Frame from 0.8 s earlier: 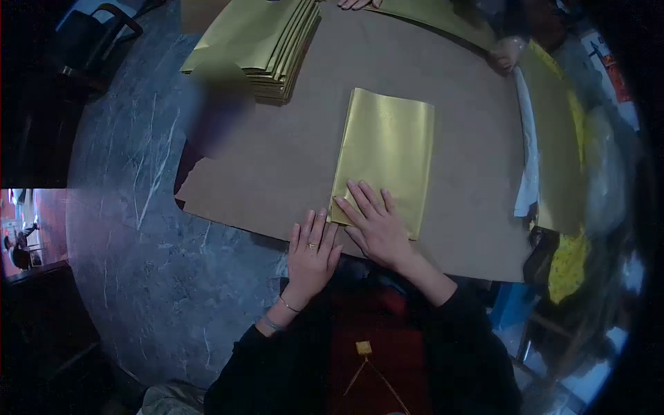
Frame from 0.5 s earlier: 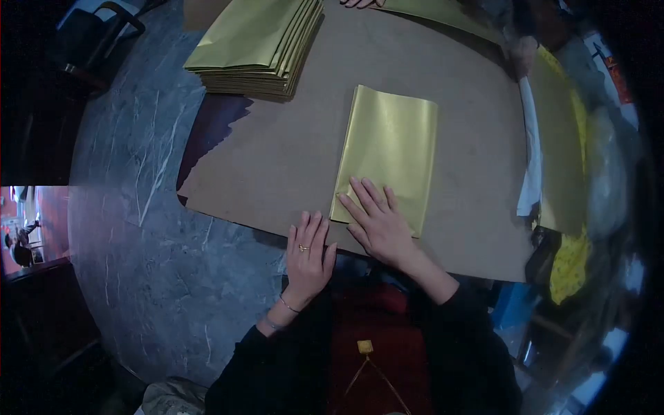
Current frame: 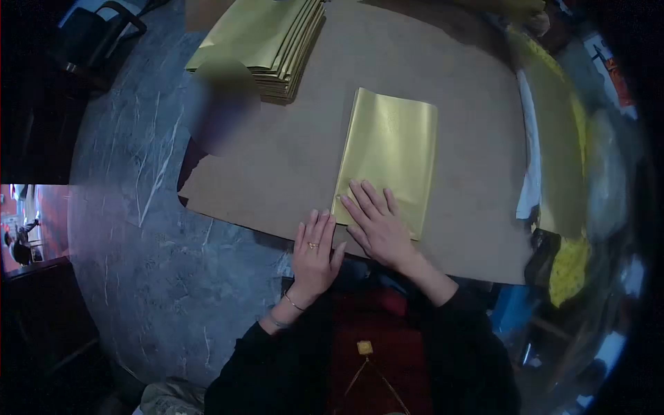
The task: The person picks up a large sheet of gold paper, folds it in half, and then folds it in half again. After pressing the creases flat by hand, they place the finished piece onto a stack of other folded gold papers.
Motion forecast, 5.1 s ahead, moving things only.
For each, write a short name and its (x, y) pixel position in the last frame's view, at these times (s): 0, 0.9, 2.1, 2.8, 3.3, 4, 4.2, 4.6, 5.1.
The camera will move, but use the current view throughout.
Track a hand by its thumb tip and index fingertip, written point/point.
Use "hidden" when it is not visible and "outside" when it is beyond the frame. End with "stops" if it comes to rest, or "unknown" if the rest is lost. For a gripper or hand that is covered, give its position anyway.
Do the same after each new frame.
left hand: (341, 244)/(331, 217) (347, 241)/(343, 221) (351, 248)/(351, 222) (355, 250)/(353, 222) (355, 243)/(354, 219) (352, 240)/(354, 218) (362, 241)/(360, 217) (381, 254)/(384, 240) (379, 254)/(391, 235)
right hand: (349, 229)/(345, 196) (353, 226)/(349, 194) (410, 124)/(418, 96) (400, 217)/(411, 180) (414, 226)/(424, 193) (419, 232)/(431, 194) (428, 212)/(436, 177) (382, 242)/(362, 216) (370, 182)/(351, 162)

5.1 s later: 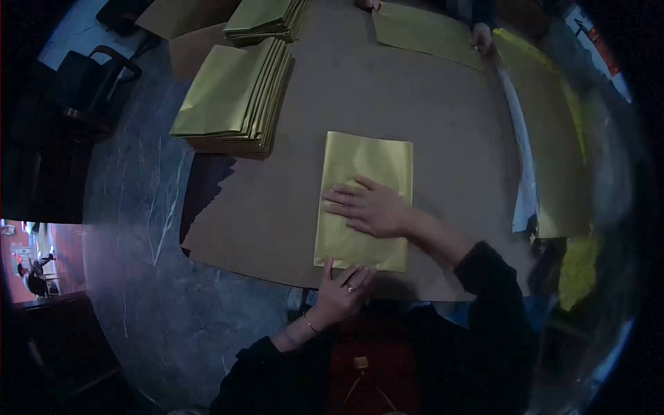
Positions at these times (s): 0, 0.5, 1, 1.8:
folded gold paper sheet: (364, 201) (368, 205) (368, 203) (242, 52)
left hand: (366, 289)/(374, 272) (353, 275)/(349, 260) (337, 255)/(312, 241) (199, 131)/(213, 119)
right hand: (348, 225)/(327, 208) (417, 132)/(415, 116) (400, 245)/(395, 246) (397, 238)/(386, 213)

